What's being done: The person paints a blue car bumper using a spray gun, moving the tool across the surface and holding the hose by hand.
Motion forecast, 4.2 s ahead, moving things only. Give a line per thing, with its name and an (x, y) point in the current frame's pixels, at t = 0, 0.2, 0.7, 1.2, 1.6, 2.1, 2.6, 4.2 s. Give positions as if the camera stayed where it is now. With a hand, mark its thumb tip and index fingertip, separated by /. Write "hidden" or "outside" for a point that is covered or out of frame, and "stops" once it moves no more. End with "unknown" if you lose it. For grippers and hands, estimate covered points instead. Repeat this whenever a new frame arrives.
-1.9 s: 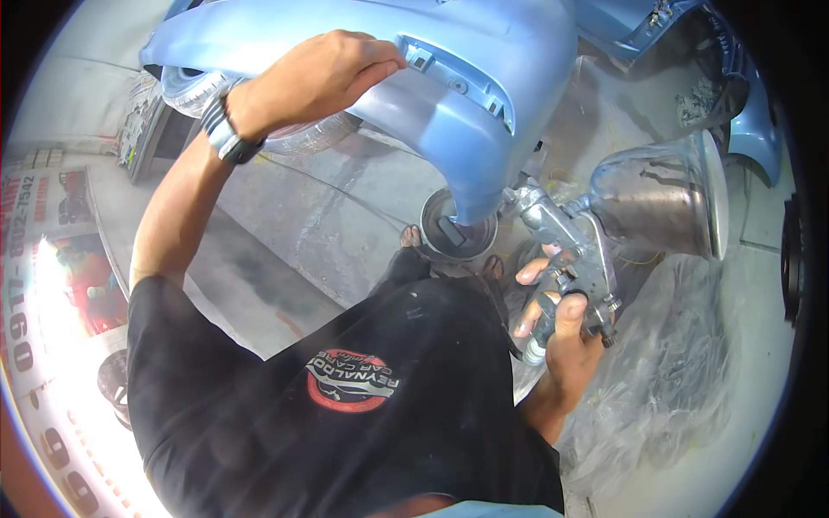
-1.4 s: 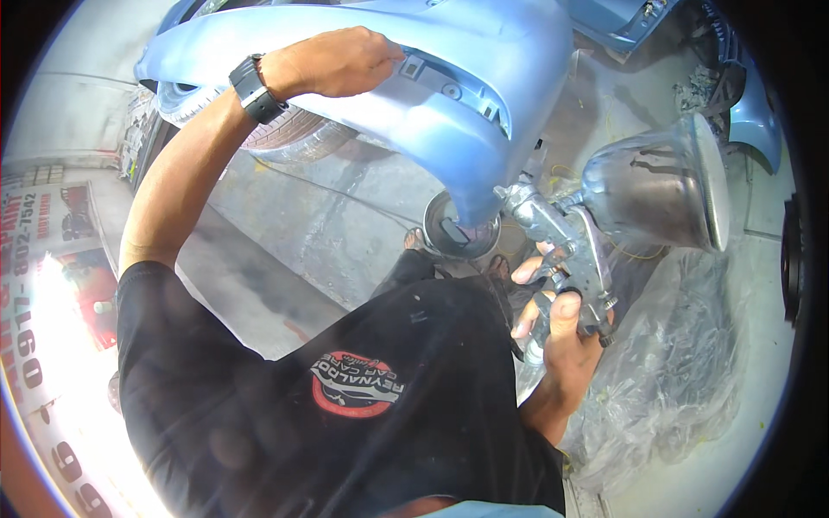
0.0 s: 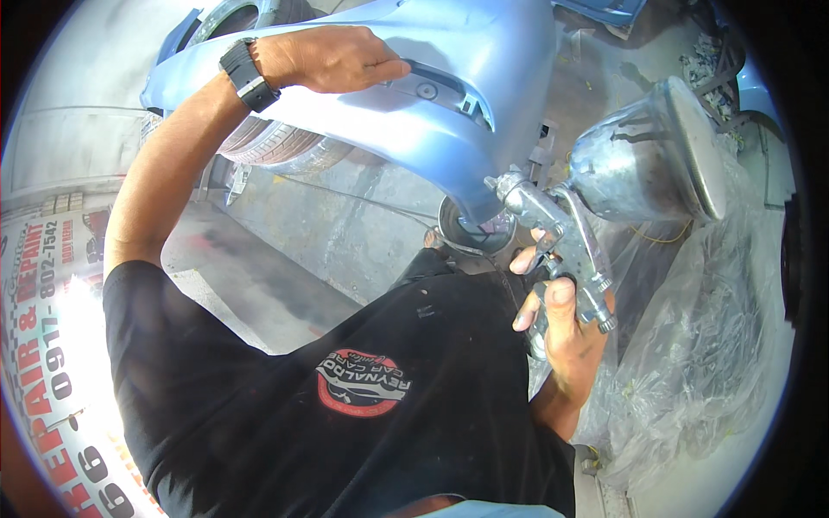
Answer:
silver spray gun with paint cup: (570, 218) (568, 218) (570, 217) (527, 130) (529, 135) (561, 149) (595, 185) (684, 238)
dark air hose: (382, 206) (382, 206) (382, 206) (382, 206) (382, 206) (382, 206) (382, 206) (438, 327)
left hand: (411, 67)/(399, 68) (425, 83)/(382, 81) (409, 56)/(381, 60) (375, 71)/(391, 66) (387, 72)/(401, 69) (411, 78)/(413, 78) (414, 76)/(399, 81) (438, 317)/(423, 314)
right hand: (566, 273)/(542, 233) (563, 271)/(541, 235) (568, 272)/(542, 234) (518, 169)/(496, 183) (524, 173)/(503, 186) (558, 186)/(530, 181) (592, 225)/(565, 211) (686, 254)/(665, 253)

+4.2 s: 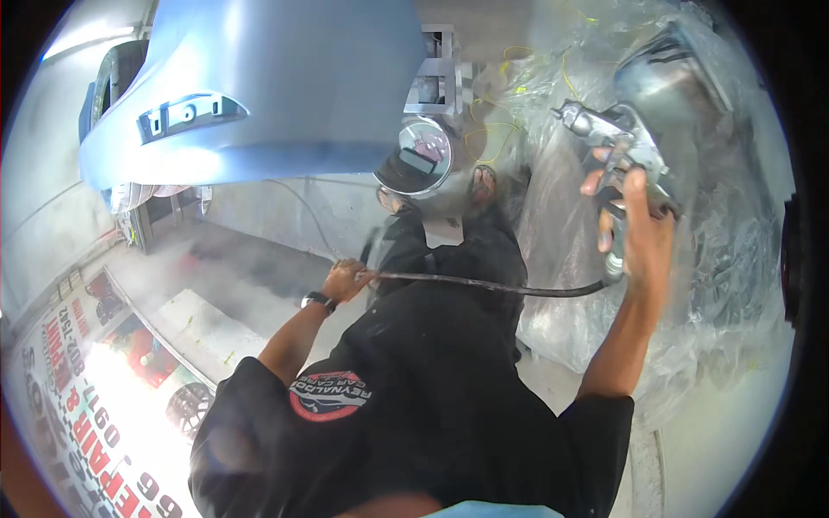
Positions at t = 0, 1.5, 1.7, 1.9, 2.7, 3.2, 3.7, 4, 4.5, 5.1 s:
silver spray gun with paint cup: (628, 133) (568, 232) (561, 199) (542, 194) (416, 459) (321, 485) (152, 504) hidden hidden hidden
dark air hose: (395, 276) (406, 286) (421, 280) (430, 267) (266, 400) (306, 473) (432, 313) (401, 241) (400, 244) (379, 241)
left hand: (378, 272)/(368, 271) (388, 276)/(380, 283) (402, 270)/(400, 269) (407, 287)/(414, 275) (429, 428)/(445, 413) (397, 425)/(411, 409) (401, 283)/(419, 277) (360, 259)/(361, 260) (369, 286)/(365, 299) (345, 278)/(350, 290)
right hand: (633, 162)/(604, 159) (596, 294)/(522, 234) (573, 232)/(524, 204) (541, 200)/(526, 202) outside/(430, 396) outside/(329, 432) outside/(199, 385) unknown

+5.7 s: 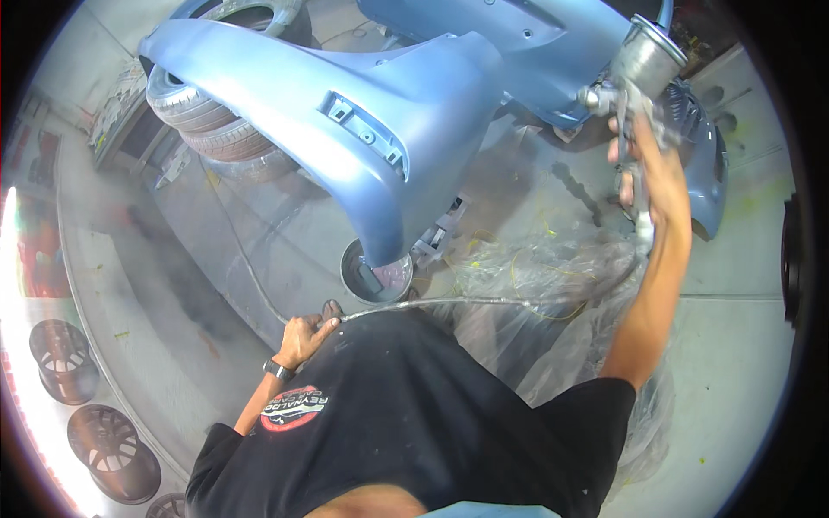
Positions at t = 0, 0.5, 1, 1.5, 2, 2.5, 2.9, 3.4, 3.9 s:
silver spray gun with paint cup: (631, 101) (633, 190) (565, 279) (581, 258) (566, 256) (527, 277) (524, 278) (535, 335) (527, 335)
dark air hose: (382, 308) (382, 308) (439, 344) (410, 335) (401, 338) (387, 344) (347, 354) (336, 365) (342, 355)
left hand: (338, 322)/(322, 331) (338, 319)/(319, 328) (331, 330)/(307, 336) (317, 337)/(296, 342) (320, 339)/(296, 344) (320, 344)/(293, 352) (303, 357)/(276, 366) (300, 367)/(278, 373) (302, 364)/(282, 370)
right hand: (640, 114)/(616, 124) (634, 206)/(612, 208) (578, 290)/(556, 286) (579, 271)/(563, 271) (564, 265)/(549, 266) (528, 284)/(516, 287) (526, 281)/(509, 287) (541, 349)/(516, 338) (533, 355)/(505, 331)

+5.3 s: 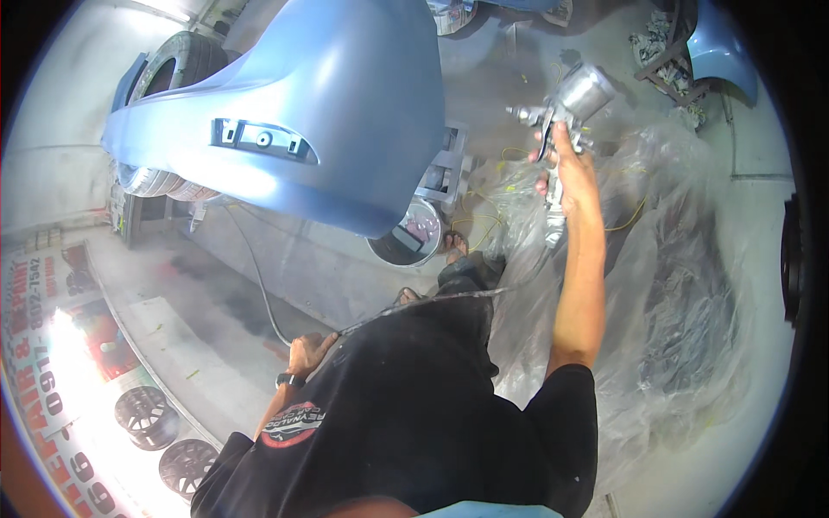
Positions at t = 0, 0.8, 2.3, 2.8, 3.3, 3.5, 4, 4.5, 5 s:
silver spray gun with paint cup: (557, 119) (564, 71) outside outside outside outside (553, 57) (568, 55) (555, 122)
dark air hose: (382, 315) (429, 286) (395, 274) (392, 281) (389, 285) (388, 290) (421, 287) (437, 287) (435, 302)
left hand: (335, 335)/(320, 349) (346, 325)/(334, 338) (342, 309)/(324, 330) (342, 311)/(323, 329) (339, 317)/(327, 334) (338, 321)/(328, 335) (338, 331)/(324, 343) (342, 335)/(330, 345) (338, 343)/(323, 354)
right hand: (560, 120)/(542, 131) (558, 61)/(548, 80) unknown

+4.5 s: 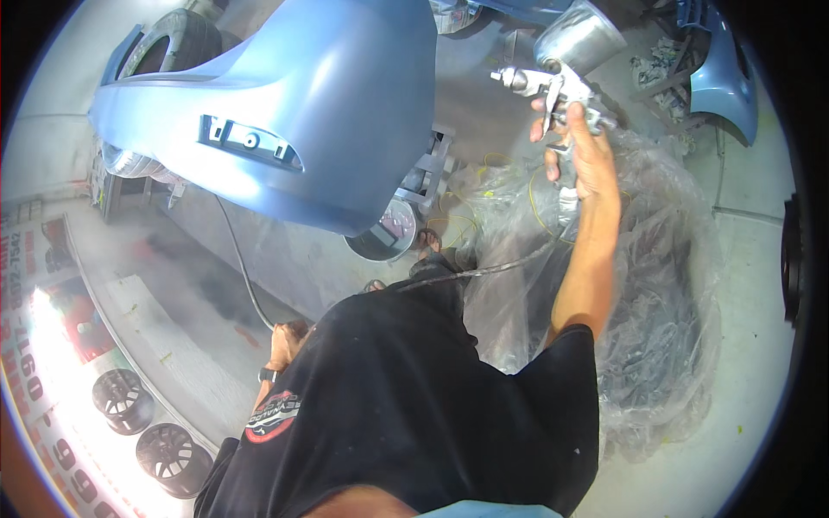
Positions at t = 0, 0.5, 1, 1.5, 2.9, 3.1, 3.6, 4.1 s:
silver spray gun with paint cup: (566, 88) (542, 143) (569, 205) (474, 99) outside outside (502, 47) hidden
dark air hose: (408, 287) (405, 301) (418, 296) (376, 293) (335, 294) stops
left hand: (315, 328)/(302, 336) (310, 334)/(295, 344) (324, 322)/(305, 335) (332, 313)/(317, 324) (295, 305)/(285, 314) stops
right hand: (575, 98)/(542, 103) (546, 144)/(529, 158) (597, 246)/(552, 215) (492, 144)/(471, 126) (75, 61)/outside outside (487, 197)/(548, 98) unknown

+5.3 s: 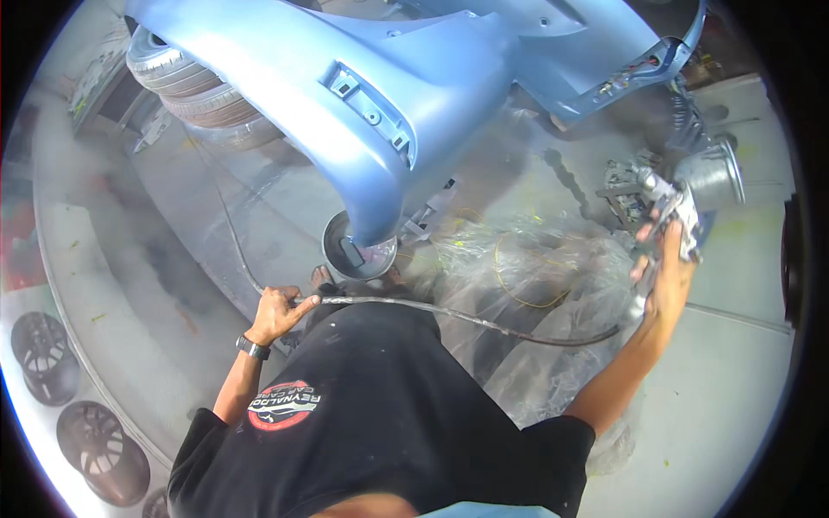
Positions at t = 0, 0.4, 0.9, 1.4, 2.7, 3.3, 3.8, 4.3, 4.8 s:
silver spray gun with paint cup: (679, 205) (591, 286) (623, 229) (539, 305) (524, 296) (552, 249) (522, 260) (500, 295) (503, 254)
dark air hose: (363, 299) (352, 320) (366, 321) (364, 338) (368, 372) (348, 364) (351, 372) (343, 378) (328, 364)
left hand: (316, 299)/(290, 309) (325, 324)/(300, 331) (327, 328)/(300, 338) (315, 379)/(296, 388) (321, 382)/(299, 393) (318, 376)/(298, 390) (317, 381)/(297, 393) (307, 386)/(286, 398) (296, 375)/(276, 390)
right hand: (677, 218)/(659, 212) (603, 327)/(578, 291) (615, 238)/(601, 231) (530, 326)/(525, 315) (541, 313)/(511, 304) (554, 259)/(532, 253) (529, 268)/(506, 265) (509, 305)/(487, 300) (503, 261)/(487, 260)

